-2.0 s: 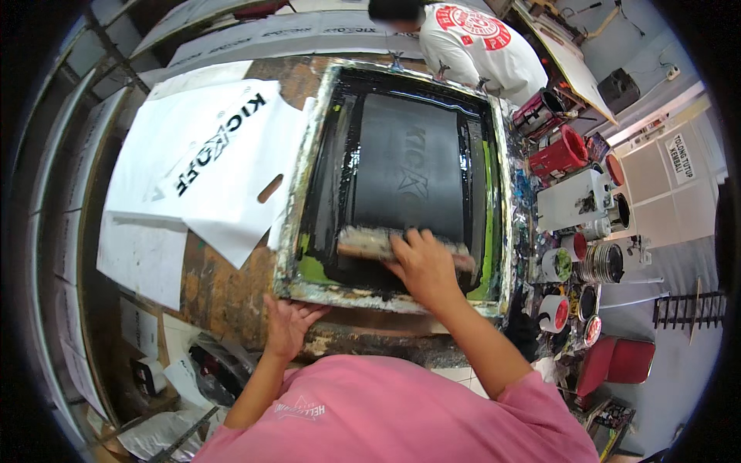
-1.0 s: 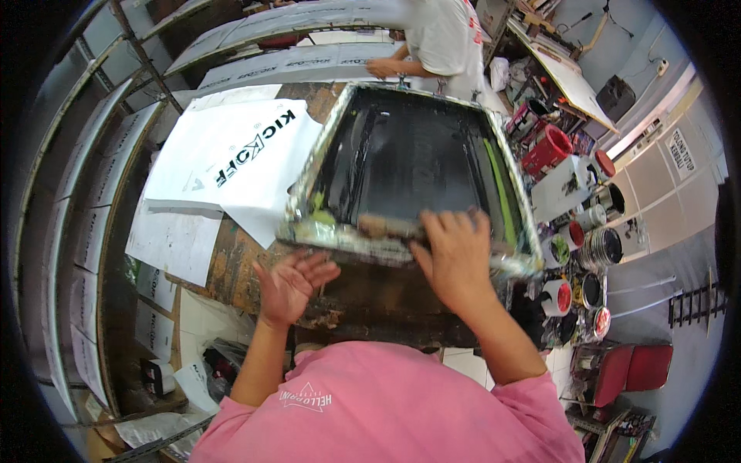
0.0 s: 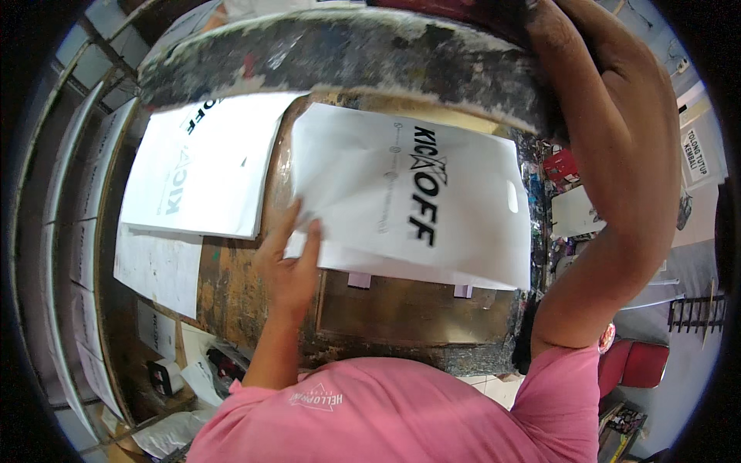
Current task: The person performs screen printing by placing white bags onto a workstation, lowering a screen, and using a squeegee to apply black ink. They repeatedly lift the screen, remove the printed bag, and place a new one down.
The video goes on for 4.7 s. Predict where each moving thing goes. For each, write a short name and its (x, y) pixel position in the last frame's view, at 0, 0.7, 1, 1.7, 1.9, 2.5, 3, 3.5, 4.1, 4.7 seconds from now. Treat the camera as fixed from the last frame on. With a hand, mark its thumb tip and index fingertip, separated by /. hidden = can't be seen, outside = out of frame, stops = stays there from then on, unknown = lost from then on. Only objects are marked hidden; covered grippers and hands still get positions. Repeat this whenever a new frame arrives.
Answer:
wooden squeegee: (486, 14) (492, 86) (426, 268) (425, 146) (422, 211) (414, 291) (461, 138) (465, 111) (469, 71) (468, 56)
ink-stained printing screen frame: (359, 46) (406, 119) (405, 202) (405, 193) (402, 188) (410, 217) (411, 177) (377, 107) (416, 122) (436, 102)
white KICKOFF bag: (405, 194) (232, 162) (216, 176) stops
white KICKOFF bag: hidden (388, 246) hidden hidden hidden hidden (403, 225) (408, 200) (360, 206) (220, 173)
left hand: (310, 224)/(293, 200) (192, 164)/(160, 145) (262, 305)/(320, 282) (288, 302)/(323, 290) (287, 297)/(325, 286) (271, 296)/(314, 281) (357, 288)/(320, 239) (357, 257)/(331, 225) (237, 224)/(223, 195) (161, 156)/(135, 145)
right hand: (535, 18)/(547, 45) (521, 101)/(560, 59) (443, 279)/(436, 250) (412, 152)/(419, 137) (410, 221)/(416, 204) (399, 297)/(411, 280) (466, 160)/(504, 135) (511, 66)/(543, 90) (499, 93)/(524, 73) (501, 73)/(532, 74)

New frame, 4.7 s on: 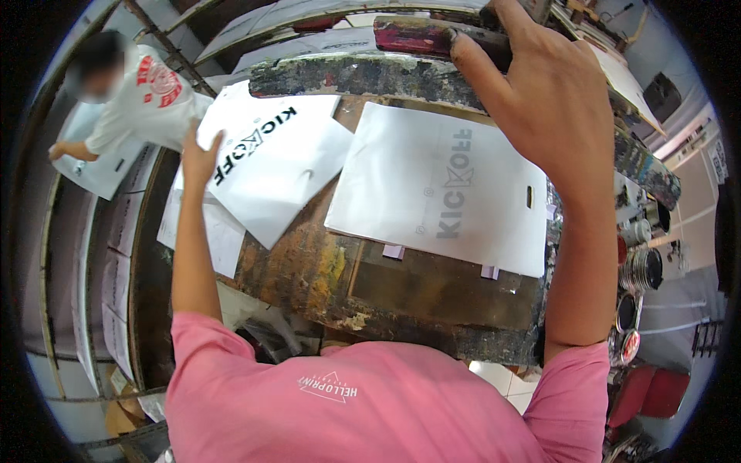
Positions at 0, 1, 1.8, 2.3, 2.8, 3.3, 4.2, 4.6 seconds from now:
wooden squeegee: (457, 41) (443, 179) (455, 247) (456, 77) (458, 12) (457, 37) (455, 108) (447, 198)
ink-stained printing screen frame: (440, 72) (442, 185) (441, 166) (432, 90) (392, 48) (420, 74) (440, 182) (438, 181)
white KICKOFF bag: (272, 156) (258, 151) (258, 151) (258, 151) (258, 151) (258, 151) hidden hidden
white KICKOFF bag: (442, 185) hidden hidden (436, 211) (438, 184) (277, 183) (257, 177) (257, 177)
left hand: (220, 134)/(196, 123) (296, 274)/(349, 273) (264, 271)/(333, 255) (396, 268)/(358, 222) (347, 190)/(338, 167) (197, 189)/(187, 171) (305, 268)/(344, 267) (306, 264)/(344, 263)
right hand: (475, 46)/(507, 50) (429, 190)/(434, 174) (437, 261)/(451, 237) (459, 83)/(496, 83) (476, 1)/(504, 7) (473, 40)/(502, 29) (441, 111)/(442, 101) (433, 207)/(440, 190)

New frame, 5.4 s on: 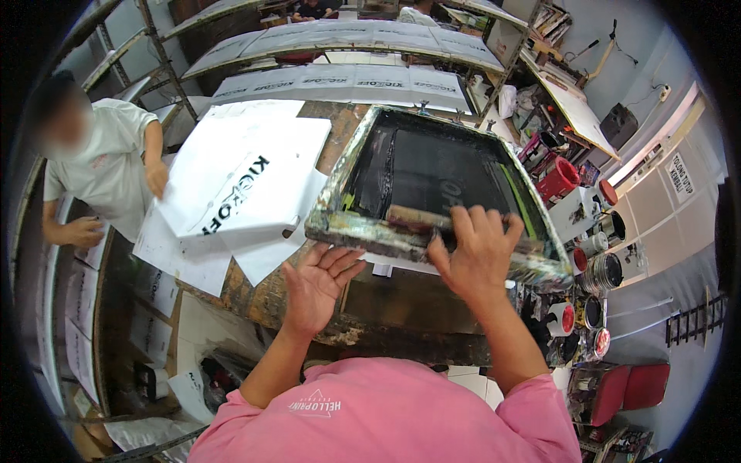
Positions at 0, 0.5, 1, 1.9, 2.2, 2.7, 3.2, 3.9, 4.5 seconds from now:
wooden squeegee: (457, 228) (458, 116) (457, 99) (442, 256) (421, 283) (431, 160) (438, 274) (481, 129) (472, 75)
ink-stained printing screen frame: (438, 185) (436, 128) (429, 112) (424, 188) (423, 202) (421, 202) (426, 198) (452, 129) (410, 100)
white KICKOFF bag: (399, 263) (412, 236) (411, 215) (257, 185) (257, 185) (257, 185) (257, 185) (257, 185) hidden
white KICKOFF bag: hidden hidden hidden hidden hidden hidden hidden (418, 228) (415, 196)
left hand: (273, 263)/(331, 241) (383, 284)/(347, 246) (329, 210)/(320, 192) (287, 255)/(356, 253) (301, 282)/(351, 289) (300, 287)/(347, 292) (294, 284)/(347, 283) (379, 281)/(345, 242) (344, 206)/(333, 185)
right hand: (436, 238)/(456, 216) (462, 125)/(487, 118) (478, 103)/(491, 95) (430, 268)/(438, 248) (405, 298)/(409, 276) (414, 164)/(422, 157) (422, 284)/(431, 269) (469, 131)/(493, 127) (484, 76)/(506, 78)

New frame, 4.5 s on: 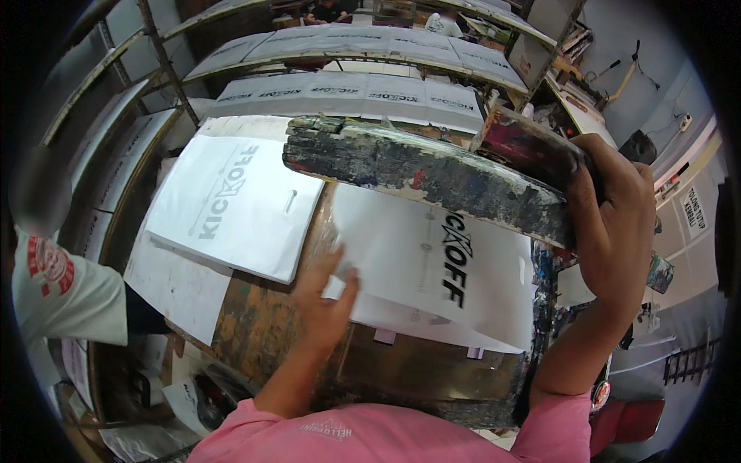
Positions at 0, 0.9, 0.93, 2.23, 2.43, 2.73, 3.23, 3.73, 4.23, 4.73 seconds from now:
wooden squeegee: (544, 150) (449, 334) (452, 338) (437, 349) (440, 350) (485, 317) (528, 180) (527, 160) (529, 179) (438, 351)
ink-stained printing screen frame: (452, 174) (444, 268) (444, 265) (442, 259) (448, 266) (470, 276) (486, 200) (464, 184) (473, 193) (449, 270)
white KICKOFF bag: (434, 264) (247, 228) (247, 228) (247, 228) (247, 228) (247, 228) (247, 228) (247, 228) hidden hidden
white KICKOFF bag: hidden hidden hidden hidden hidden (420, 357) (431, 284) (388, 272) (237, 231) (248, 241)
left hand: (350, 272)/(338, 246) (289, 339)/(344, 323) (295, 340)/(346, 327) (311, 335)/(347, 327) (313, 334)/(348, 329) (315, 358)/(352, 315) (389, 334)/(359, 295) (269, 276)/(262, 259) (153, 241)/(137, 231) (297, 338)/(350, 335)
right hand: (565, 163)/(585, 161) (462, 351)/(458, 325) (460, 345)/(455, 321) (421, 356)/(434, 342) (425, 358)/(439, 345) (460, 325)/(487, 307) (553, 203)/(565, 183) (559, 186)/(567, 159) (556, 198)/(575, 161) (431, 361)/(443, 348)

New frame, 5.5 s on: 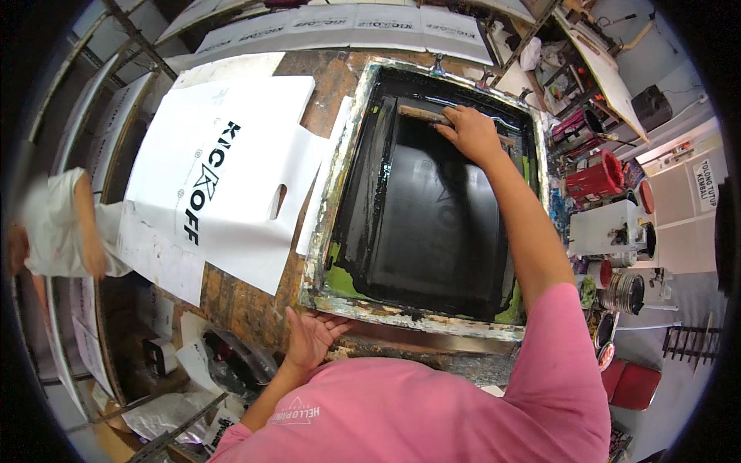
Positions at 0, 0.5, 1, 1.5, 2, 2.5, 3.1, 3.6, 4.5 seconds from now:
wooden squeegee: (454, 125) (454, 298) (556, 90) (559, 64) (561, 36) (558, 43) (540, 23) (555, 43) (454, 216)
ink-stained printing screen frame: (428, 197) (454, 216) (464, 142) (443, 47) (446, 66) (455, 80) (429, 51) (428, 66) (443, 200)
white KICKOFF bag: hidden hidden (435, 218) (451, 205) (434, 219) (446, 225) (446, 221) (312, 236) (161, 237)
left hand: (283, 304)/(334, 293) (248, 318)/(319, 301) (376, 290)/(342, 238) (398, 230)/(370, 185) (325, 223)/(302, 200) (317, 213)/(309, 212) (307, 167)/(302, 166) (181, 199)/(182, 200) (271, 293)/(332, 286)
right hand: (436, 132)/(448, 124) (442, 307)/(461, 286) (595, 128)/(591, 115) (643, 65)/(631, 93) (637, 88)/(623, 117) (613, 55)/(617, 125) (604, 63)/(606, 48) (604, 79)/(611, 48) (458, 233)/(454, 206)

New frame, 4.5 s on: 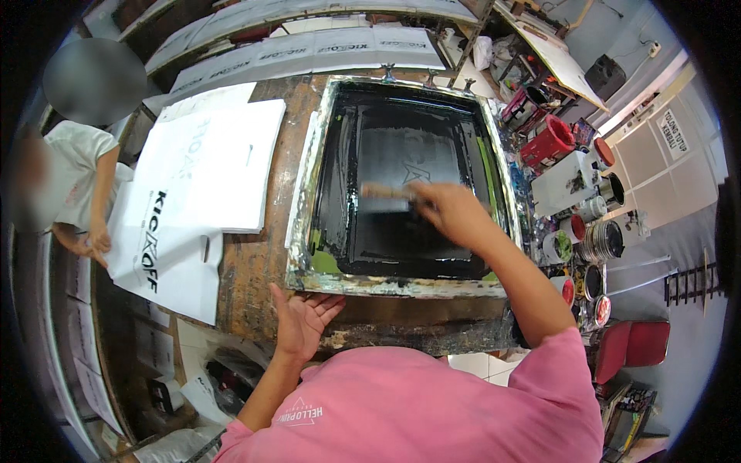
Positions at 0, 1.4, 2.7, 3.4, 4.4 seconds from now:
wooden squeegee: (417, 194) (421, 267) (436, 32) (411, 271) (421, 233)
ink-stained printing screen frame: (405, 183) (411, 197) (377, 69) (410, 190) (410, 187)
white KICKOFF bag: hidden hidden (282, 217) (217, 195) (217, 195)
left hand: (266, 283)/(321, 276) (265, 288)/(314, 270) (177, 230)/(167, 216) (266, 282)/(318, 276) (273, 295)/(317, 283)
right hand: (423, 208)/(415, 186) (406, 282)/(420, 261) (479, 15)/(501, 58) (407, 283)/(413, 262) (406, 238)/(416, 226)

